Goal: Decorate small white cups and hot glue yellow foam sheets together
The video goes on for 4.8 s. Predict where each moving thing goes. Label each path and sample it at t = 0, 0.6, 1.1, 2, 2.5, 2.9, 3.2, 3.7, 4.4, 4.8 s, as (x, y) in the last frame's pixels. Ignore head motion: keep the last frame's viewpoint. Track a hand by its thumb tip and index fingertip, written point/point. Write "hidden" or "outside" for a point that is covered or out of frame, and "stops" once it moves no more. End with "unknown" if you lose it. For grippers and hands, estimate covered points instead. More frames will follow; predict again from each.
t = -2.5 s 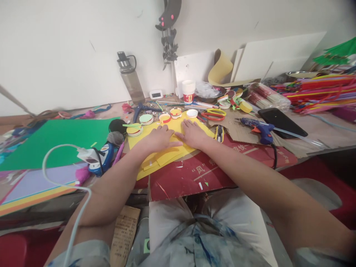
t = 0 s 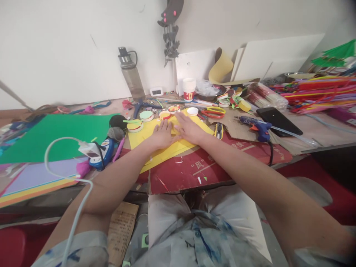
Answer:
yellow two-layer foam sheet: (175, 140) (175, 139) (175, 141) (176, 125) (175, 124) (174, 121) (171, 119) (174, 116) (180, 140) (179, 135)
left hand: (183, 135)/(171, 123) (181, 139)/(170, 128) (176, 134)/(169, 123) (169, 112)/(170, 110) (166, 104)/(168, 110) (162, 103)/(166, 107) (159, 101)/(163, 106) (169, 114)/(170, 113) (175, 135)/(172, 134) (170, 130)/(166, 127)
right hand: (175, 125)/(175, 115) (176, 127)/(180, 120) (180, 120)/(176, 117) (192, 98)/(191, 106) (184, 112)/(183, 111) (182, 115)/(183, 118) (179, 121)/(181, 123) (186, 113)/(189, 114) (187, 116)/(187, 114) (179, 138)/(173, 129)

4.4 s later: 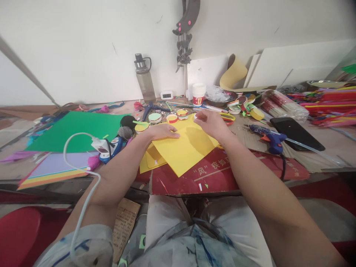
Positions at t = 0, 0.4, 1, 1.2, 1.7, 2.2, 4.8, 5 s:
yellow two-layer foam sheet: (185, 144) (184, 138) (184, 135) (184, 136) (184, 134) (186, 133) (185, 126) (184, 123)
blue hot glue gun: (271, 137) (271, 137) (271, 137) (271, 137) (271, 137) (271, 137) (207, 105) (198, 121)
left hand: (181, 138)/(178, 137) (176, 132)/(173, 129) (176, 132)/(175, 129) (177, 132)/(176, 130) (181, 140)/(176, 138) (180, 141)/(182, 139) (179, 134)/(176, 135) (176, 133)/(173, 136)
right hand: (194, 121)/(195, 119) (184, 142)/(179, 132) (182, 157)/(179, 152) (181, 155)/(180, 152) (184, 140)/(183, 143) (193, 124)/(195, 128) (204, 119)/(201, 110) (201, 130)/(195, 122)

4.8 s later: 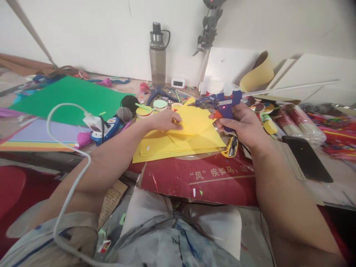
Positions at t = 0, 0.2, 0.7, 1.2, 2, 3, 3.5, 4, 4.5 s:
blue hot glue gun: (224, 105) (209, 121) (197, 129) (197, 129) (208, 128) (195, 129) (191, 129) (197, 131) (195, 130)
right hand: (216, 120)/(215, 109) (209, 132)/(205, 121) (201, 137)/(195, 126) (199, 137)/(196, 126) (211, 136)/(208, 128) (196, 138)/(192, 133) (194, 138)/(189, 130) (200, 139)/(197, 136) (200, 139)/(197, 137)

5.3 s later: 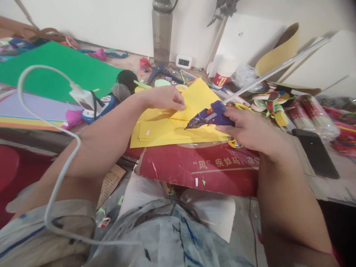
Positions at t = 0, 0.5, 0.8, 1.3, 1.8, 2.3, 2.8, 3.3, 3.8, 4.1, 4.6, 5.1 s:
blue hot glue gun: (212, 116) (223, 111) (223, 112) (219, 114) (213, 112) (211, 114) (205, 115) (204, 113) (203, 115) (205, 114) (213, 117) (212, 118)
right hand: (214, 127)/(214, 128) (225, 122)/(224, 122) (225, 123)/(225, 122) (223, 124)/(225, 125) (215, 122)/(212, 122) (211, 123)/(210, 123) (209, 125)/(208, 124) (208, 124)/(203, 118) (207, 125)/(203, 121) (210, 124)/(206, 121) (217, 127)/(216, 127) (215, 128)/(215, 129)

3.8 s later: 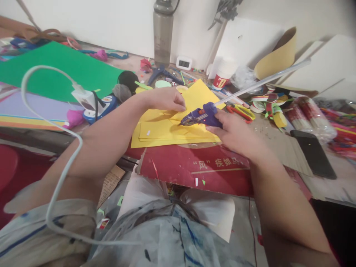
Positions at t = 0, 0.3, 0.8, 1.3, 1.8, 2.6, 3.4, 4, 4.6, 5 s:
yellow two-layer foam sheet: (196, 101) (197, 101) (196, 101) (196, 101) (197, 102) (198, 105) (198, 111) (201, 112) (199, 114) (197, 114)
blue hot glue gun: (204, 116) (206, 115) (213, 118) (212, 119) (211, 118) (276, 96) (288, 138) (283, 142) stops
left hand: (183, 112)/(178, 115) (184, 112)/(176, 115) (182, 112)/(179, 114) (182, 112)/(180, 115) (183, 112)/(179, 115) (185, 127)/(184, 124) (190, 115)/(192, 108) (186, 115)/(192, 113) (185, 116)/(191, 114) (185, 110)/(191, 110)
right hand: (207, 126)/(204, 122) (210, 125)/(206, 122) (217, 127)/(216, 128) (215, 129)/(215, 130) (213, 129)/(214, 130) (256, 110)/(262, 112) (281, 138)/(287, 145) (175, 145)/(181, 124) (172, 147)/(172, 124) (174, 133)/(168, 120)

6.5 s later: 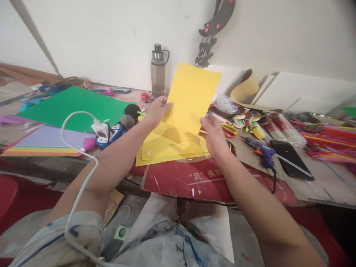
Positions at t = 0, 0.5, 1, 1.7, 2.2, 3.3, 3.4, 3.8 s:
yellow two-layer foam sheet: (191, 100) (186, 97) (183, 97) (183, 94) (184, 95) (183, 107) (183, 110) (182, 110)
left hand: (173, 104)/(171, 104) (179, 103)/(181, 102) (171, 97)/(174, 94) (182, 107)/(182, 98) (185, 111)/(184, 101) (169, 94)/(172, 94) (168, 92)/(172, 94) (165, 89)/(170, 90)
right hand: (200, 118)/(204, 115) (192, 126)/(195, 122) (195, 120)/(197, 123) (188, 123)/(191, 129) (196, 118)/(199, 127) (198, 121)/(197, 123) stops

